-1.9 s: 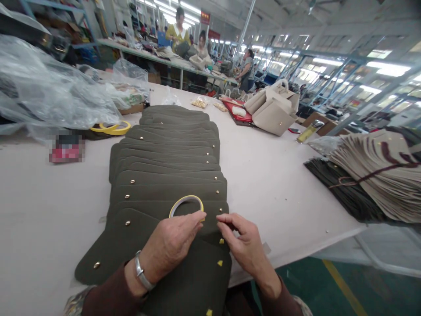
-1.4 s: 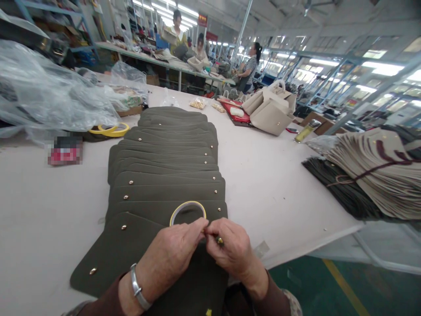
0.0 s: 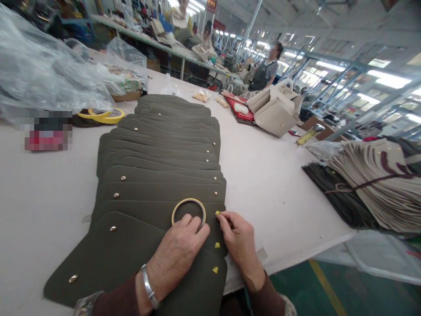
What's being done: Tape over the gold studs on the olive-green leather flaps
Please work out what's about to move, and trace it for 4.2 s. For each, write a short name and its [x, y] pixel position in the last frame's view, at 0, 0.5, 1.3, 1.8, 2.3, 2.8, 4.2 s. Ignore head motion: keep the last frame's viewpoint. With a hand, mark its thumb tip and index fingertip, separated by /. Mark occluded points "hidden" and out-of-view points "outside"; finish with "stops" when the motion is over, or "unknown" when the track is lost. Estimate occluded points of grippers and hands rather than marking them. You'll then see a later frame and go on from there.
yellow tape roll: [189, 216] [170, 200] [189, 215] [192, 219] [189, 218] stops
left hand: [199, 236]/[203, 237] [185, 212]/[191, 204] [204, 234]/[209, 220] [204, 241]/[209, 225] [202, 233]/[210, 230] [206, 236]/[210, 237] [200, 232]/[203, 238]
right hand: [222, 217]/[218, 220] [215, 228]/[214, 235] [215, 229]/[209, 222] [216, 235]/[209, 241] [214, 227]/[212, 232] [221, 217]/[222, 222] [216, 219]/[213, 221]

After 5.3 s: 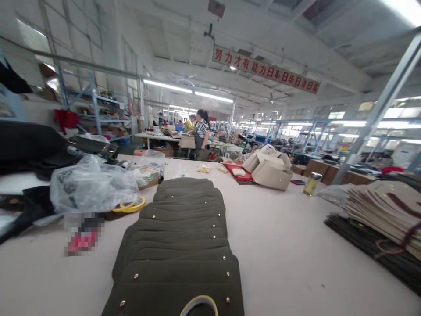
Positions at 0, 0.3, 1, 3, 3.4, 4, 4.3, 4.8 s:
fanned stack of olive-green leather flaps: [176, 256] [176, 256] [176, 256] [176, 256] [176, 256] [176, 256] [176, 256] [170, 287]

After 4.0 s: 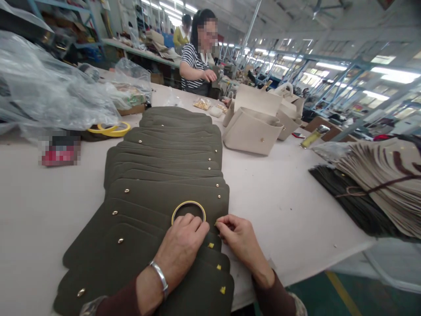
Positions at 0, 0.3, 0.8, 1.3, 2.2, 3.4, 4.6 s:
yellow tape roll: [189, 218] [188, 218] [188, 220] [190, 219] [195, 216] [177, 189] [177, 189]
left hand: [202, 233]/[203, 236] [200, 233]/[203, 235] [201, 232]/[204, 236] [203, 233]/[210, 217] [209, 228]/[211, 232] [191, 201]/[196, 198] [193, 200]/[194, 200]
right hand: [219, 223]/[215, 227] [220, 223]/[218, 220] [219, 224]/[216, 227] [219, 231]/[214, 232] [216, 224]/[214, 228] [221, 207]/[219, 209] [217, 202]/[211, 200]

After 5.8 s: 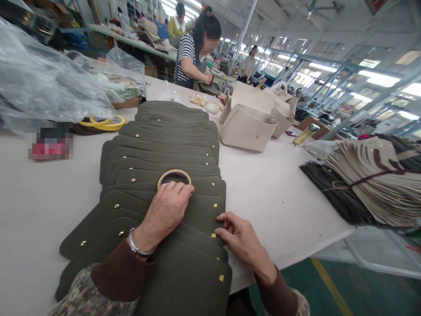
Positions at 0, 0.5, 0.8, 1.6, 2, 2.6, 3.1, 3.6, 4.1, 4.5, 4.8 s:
yellow tape roll: [174, 183] [175, 188] [176, 193] [190, 208] stops
left hand: [190, 195]/[192, 194] [190, 200]/[191, 201] [191, 205]/[194, 205] [202, 224]/[208, 210] [202, 223]/[205, 226] [200, 228]/[202, 229] [199, 226]/[201, 229] [200, 224]/[201, 229] [201, 222]/[211, 204] [202, 224]/[210, 219] [203, 223]/[205, 230]
right hand: [219, 231]/[219, 222] [226, 220]/[222, 216] [223, 217]/[221, 209] [211, 220]/[204, 223] [214, 221]/[208, 225] [217, 217]/[215, 222] [216, 217]/[214, 212] [215, 218]/[212, 221] [216, 221]/[211, 217] [215, 222]/[207, 226] [213, 219]/[210, 223]

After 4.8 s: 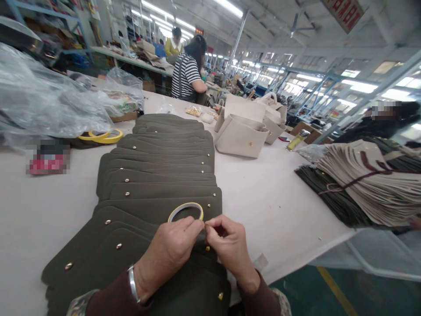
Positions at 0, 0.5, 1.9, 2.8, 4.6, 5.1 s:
yellow tape roll: [185, 218] [186, 213] [172, 192] [174, 193] [188, 213] [188, 214]
left hand: [199, 231]/[201, 239] [196, 229]/[199, 230] [191, 198]/[190, 199] [189, 202]/[191, 204] [198, 228]/[200, 235] [201, 231]/[203, 236]
right hand: [209, 227]/[206, 231] [210, 207]/[208, 210] [215, 199]/[218, 198] [218, 241]/[214, 233] [211, 227]/[207, 231] [219, 221]/[219, 224]

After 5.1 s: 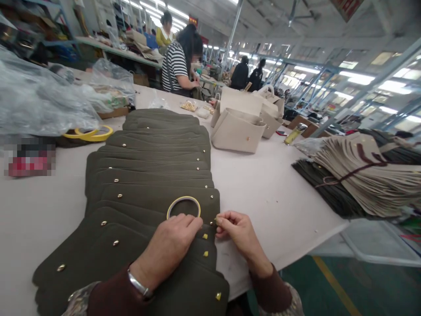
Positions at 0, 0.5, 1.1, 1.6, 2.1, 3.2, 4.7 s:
yellow tape roll: [184, 212] [182, 216] [183, 217] [185, 210] [185, 213] [183, 206] [169, 197]
left hand: [197, 229]/[199, 233] [195, 231]/[196, 236] [198, 229]/[196, 236] [195, 224]/[202, 225] [196, 225]/[202, 208] [194, 223]/[197, 223] [178, 212]/[183, 215]
right hand: [215, 218]/[215, 221] [213, 223]/[212, 228] [217, 222]/[218, 225] [211, 227]/[209, 232] [205, 223]/[198, 222] [210, 204]/[209, 209] [211, 188]/[211, 192]

